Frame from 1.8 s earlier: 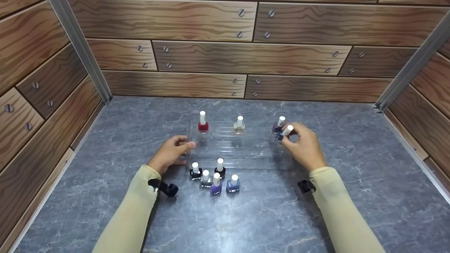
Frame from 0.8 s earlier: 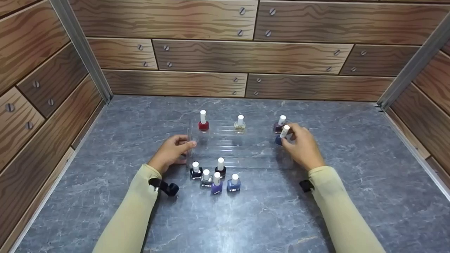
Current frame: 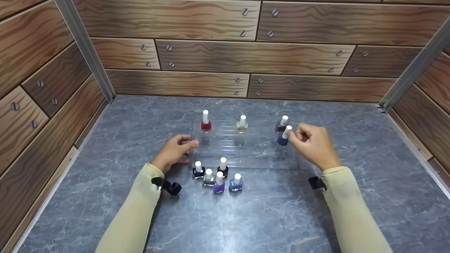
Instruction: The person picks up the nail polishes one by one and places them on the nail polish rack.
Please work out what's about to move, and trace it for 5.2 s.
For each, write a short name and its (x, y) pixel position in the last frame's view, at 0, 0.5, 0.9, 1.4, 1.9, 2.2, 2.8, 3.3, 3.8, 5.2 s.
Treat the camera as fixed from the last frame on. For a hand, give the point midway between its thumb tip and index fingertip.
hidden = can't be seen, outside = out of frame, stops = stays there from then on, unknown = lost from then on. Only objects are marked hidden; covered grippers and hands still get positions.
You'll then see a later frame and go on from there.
right hand: (299, 141) (282, 146) (279, 150) (278, 152) (277, 153) (277, 154) (269, 162) (249, 178) (242, 183) (247, 186)

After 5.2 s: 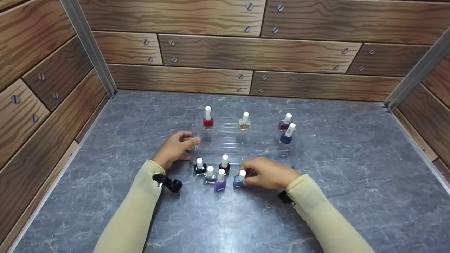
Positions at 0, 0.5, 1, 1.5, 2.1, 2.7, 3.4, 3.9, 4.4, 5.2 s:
light blue nail polish bottle: (240, 179) (240, 180) (243, 174) (246, 154) (256, 136) (250, 136) (243, 138) stops
right hand: (248, 184) (249, 183) (251, 176) (253, 159) (263, 141) (257, 140) (251, 142) (251, 141) (279, 130) (277, 138)

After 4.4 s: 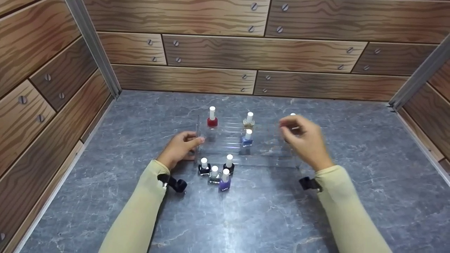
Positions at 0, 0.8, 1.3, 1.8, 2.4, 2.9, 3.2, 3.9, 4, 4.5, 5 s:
dark maroon nail polish bottle: (229, 164) (229, 164) (229, 164) (229, 164) (229, 164) (229, 164) (229, 164) (229, 164) (229, 164) (230, 165) (240, 151)
right hand: (284, 130) (282, 138) (282, 139) (281, 139) (280, 139) (270, 152) (267, 155) (239, 168) (237, 167) (236, 168) (247, 158)

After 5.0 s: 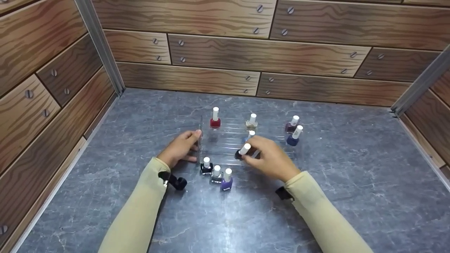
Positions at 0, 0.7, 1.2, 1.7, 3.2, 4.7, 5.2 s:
dark maroon nail polish bottle: (242, 152) (258, 131) (263, 132) (259, 134) (216, 136) stops
right hand: (249, 159) (262, 137) (268, 138) (265, 140) (223, 141) (278, 148) (277, 153)

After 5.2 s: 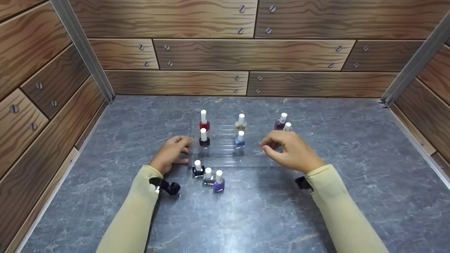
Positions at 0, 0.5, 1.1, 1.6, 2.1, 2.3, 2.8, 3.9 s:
violet nail polish bottle: (219, 182) (219, 182) (219, 182) (219, 182) (219, 182) (219, 182) (219, 183) (267, 136)
right hand: (267, 151) (265, 155) (263, 157) (235, 178) (229, 183) (229, 183) (228, 184) (271, 142)

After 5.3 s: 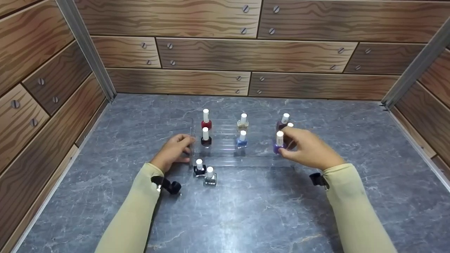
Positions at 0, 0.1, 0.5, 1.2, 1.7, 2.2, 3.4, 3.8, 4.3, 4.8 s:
violet nail polish bottle: (279, 143) (279, 146) (282, 151) (283, 154) stops
right hand: (284, 151) (285, 154) (286, 158) (290, 159) (291, 159) (292, 159) (291, 144) (285, 145) (280, 148) (280, 151)

